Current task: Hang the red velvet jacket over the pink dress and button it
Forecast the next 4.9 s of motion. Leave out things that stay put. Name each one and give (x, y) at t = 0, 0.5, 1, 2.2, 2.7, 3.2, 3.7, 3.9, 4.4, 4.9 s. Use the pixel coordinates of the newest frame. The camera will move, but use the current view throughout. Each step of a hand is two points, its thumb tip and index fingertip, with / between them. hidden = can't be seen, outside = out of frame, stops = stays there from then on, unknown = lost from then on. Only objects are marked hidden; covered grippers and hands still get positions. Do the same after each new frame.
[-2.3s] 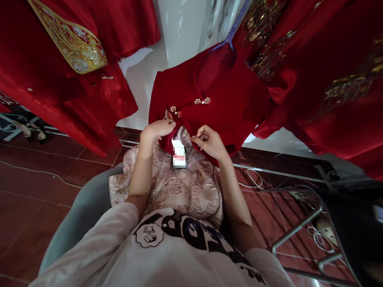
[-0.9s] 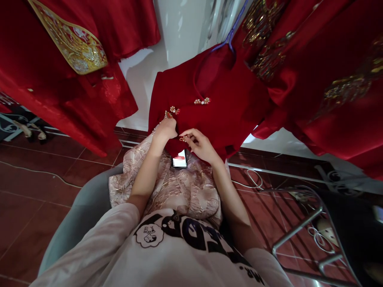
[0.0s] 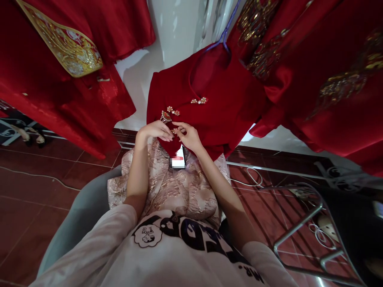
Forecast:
left hand: (172, 139)/(173, 138) (172, 138)/(173, 136) (171, 140)/(172, 135) (170, 142)/(172, 138) (171, 142)/(173, 138) (170, 137)/(173, 136) (169, 134)/(173, 134) (171, 135)/(173, 134) (181, 135)/(173, 136) (175, 108)/(178, 113)
right hand: (175, 130)/(170, 123) (174, 133)/(170, 128) (173, 134)/(169, 129) (175, 141)/(172, 132) (177, 145)/(176, 134) (173, 146)/(172, 135) (175, 145)/(174, 135) (175, 144)/(174, 135) (180, 141)/(182, 133) (176, 141)/(177, 134)

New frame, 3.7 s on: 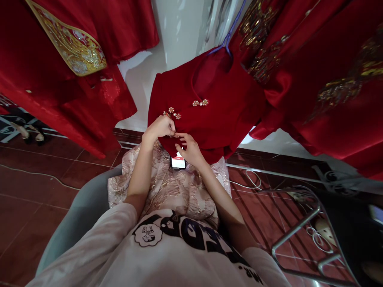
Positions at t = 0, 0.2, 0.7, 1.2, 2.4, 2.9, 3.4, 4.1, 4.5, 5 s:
left hand: (170, 134)/(174, 134) (172, 135)/(174, 135) (182, 135)/(174, 136) (176, 109)/(179, 114) unknown
right hand: (176, 145)/(175, 135) (176, 145)/(176, 135) (181, 142)/(183, 133) (177, 141)/(178, 134) (176, 141)/(177, 135) stops

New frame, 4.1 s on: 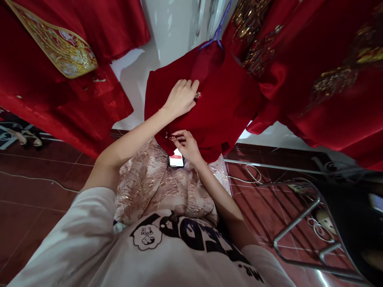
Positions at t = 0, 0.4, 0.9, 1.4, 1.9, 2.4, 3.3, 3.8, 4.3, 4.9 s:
red velvet jacket: (203, 107) (203, 107) (204, 107) (206, 106) (216, 108) (203, 73) (160, 112) stops
pink brocade dress: (172, 185) (172, 185) (172, 185) (172, 185) (172, 185) (174, 171) (174, 169) (175, 171) (175, 171) (180, 176)
purple wire hanger: (216, 37) (216, 37) (216, 37) (216, 37) (216, 37) (216, 37) (216, 37) (216, 37) (216, 37) (211, 64)
left hand: (198, 98)/(198, 93) (200, 100)/(195, 98) (200, 102)/(196, 101) (200, 100)/(194, 101) (188, 110)/(179, 111) (173, 82)/(166, 78) (153, 69)/(156, 94) unknown
right hand: (173, 139)/(173, 135) (173, 139)/(173, 136) (173, 139)/(173, 137) (186, 128)/(183, 125) (186, 83)/(206, 77) (230, 85)/(236, 84) (259, 92)/(256, 88) (261, 92)/(248, 94) (268, 114)/(265, 109) (285, 127)/(292, 120)

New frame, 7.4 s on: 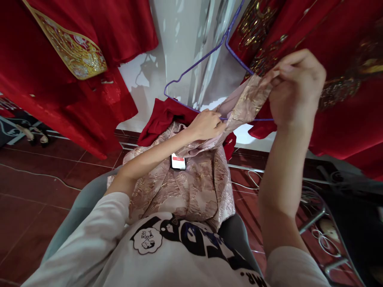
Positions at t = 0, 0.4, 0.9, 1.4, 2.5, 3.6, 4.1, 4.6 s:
red velvet jacket: (166, 114) (166, 114) (166, 114) (166, 114) (166, 114) (166, 114) (166, 114) (155, 125)
left hand: (220, 123)/(214, 131) (216, 121)/(211, 130) (216, 121)/(211, 132) (219, 124)/(215, 131) (149, 90)/(151, 91) (151, 89)/(151, 92) (177, 60)/(182, 56) (170, 111)/(168, 108)
right hand: (278, 69)/(284, 75) (263, 103)/(265, 93) (254, 99)/(253, 92) (252, 76)/(240, 78) (255, 76)/(241, 77) (255, 75)/(241, 76) (251, 77)/(239, 81) (251, 74)/(237, 79)

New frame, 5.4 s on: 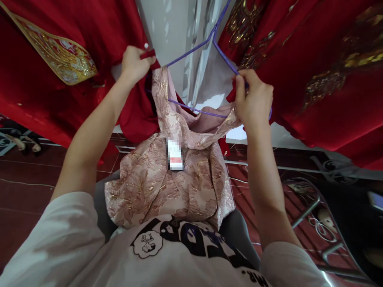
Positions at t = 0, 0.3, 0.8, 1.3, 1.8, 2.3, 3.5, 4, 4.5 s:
red velvet jacket: (139, 108) (169, 93) (173, 88) (183, 90) (198, 89) (205, 90) (201, 99) (202, 101) (199, 108)
pink brocade dress: (175, 175) (175, 176) (176, 188) stops
purple wire hanger: (208, 68) (210, 66) (212, 45) stops
left hand: (155, 61)/(151, 66) (183, 45)/(183, 50) (177, 63)/(178, 70) (174, 72)/(171, 73) (180, 72)/(183, 70) (186, 80)/(190, 72) (196, 78)/(191, 75) (189, 117)/(186, 115) (184, 111)/(179, 108)
right hand: (239, 76)/(228, 78) (237, 78)/(228, 78) (219, 72)/(217, 91) (217, 78)/(217, 84) (270, 93)/(273, 71) (285, 96)/(287, 82) (206, 85)/(206, 83) (192, 101)/(195, 101) (186, 115)/(190, 104)

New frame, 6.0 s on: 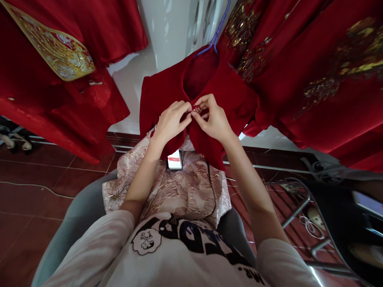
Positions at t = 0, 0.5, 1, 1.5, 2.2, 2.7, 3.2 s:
red velvet jacket: (199, 105) (199, 105) (198, 112) (198, 113) (197, 110) stops
left hand: (189, 115)/(191, 115) (193, 113)/(196, 115) (192, 124)/(189, 117) (195, 136)/(183, 135) (163, 114)/(165, 109) (160, 122)/(166, 120) (164, 122)/(171, 118)
right hand: (189, 115)/(191, 101) (193, 107)/(196, 97) (195, 135)/(204, 123) (199, 134)/(203, 128) (190, 140)/(192, 134) (182, 140)/(177, 135) (175, 122)/(174, 116)

